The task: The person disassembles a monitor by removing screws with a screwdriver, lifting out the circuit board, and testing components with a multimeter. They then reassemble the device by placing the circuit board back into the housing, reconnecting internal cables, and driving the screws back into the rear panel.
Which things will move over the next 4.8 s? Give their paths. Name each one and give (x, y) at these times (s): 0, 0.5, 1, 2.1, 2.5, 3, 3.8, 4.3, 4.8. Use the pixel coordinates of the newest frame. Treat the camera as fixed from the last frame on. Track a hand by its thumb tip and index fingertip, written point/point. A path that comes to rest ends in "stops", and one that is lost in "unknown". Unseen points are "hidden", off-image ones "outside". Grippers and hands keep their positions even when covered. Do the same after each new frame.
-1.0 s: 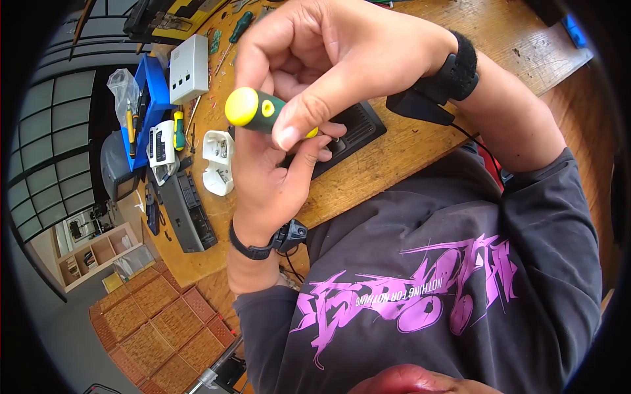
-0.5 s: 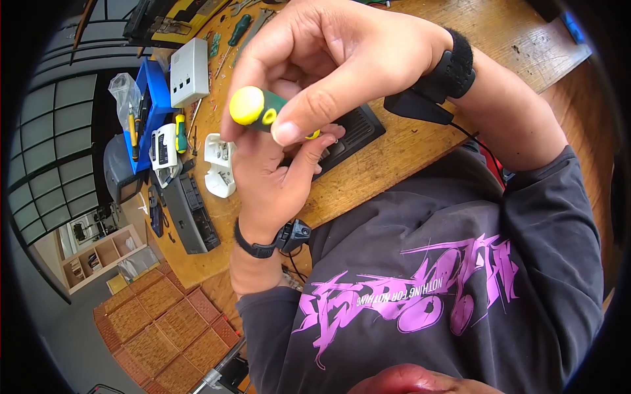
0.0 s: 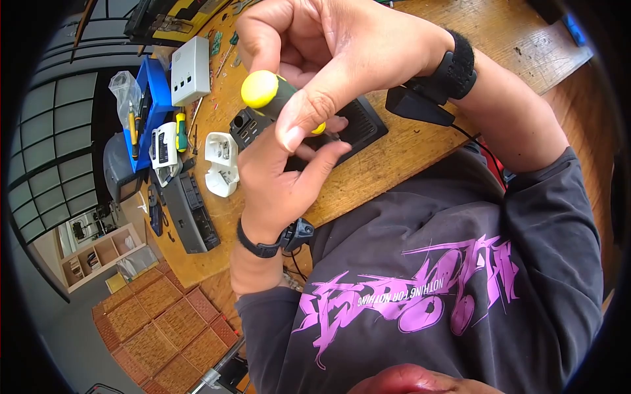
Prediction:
green and yellow screwdriver: (286, 104) (286, 112) (285, 118) (296, 101) (294, 111) (293, 88) (328, 7) (319, 25) (319, 25)
small black monitor: (314, 136) (314, 136) (314, 136) (314, 136) (314, 136) (314, 136) (274, 123) (237, 108) (241, 108)
left hand: (323, 136)/(325, 125) (324, 134)/(335, 127) (329, 134)/(332, 127) (325, 138)/(317, 129) (331, 133)/(318, 121) (328, 132)/(325, 132) (331, 145)/(286, 89) (289, 118)/(276, 89) (291, 116)/(276, 88)
right hand: (274, 138)/(243, 96) (284, 132)/(228, 116) (298, 141)/(221, 114) (312, 158)/(264, 137) (316, 157)/(272, 134) (307, 128)/(279, 111) (283, 9)/(302, 3) (302, 36)/(293, 1) (428, 22)/(451, 14)

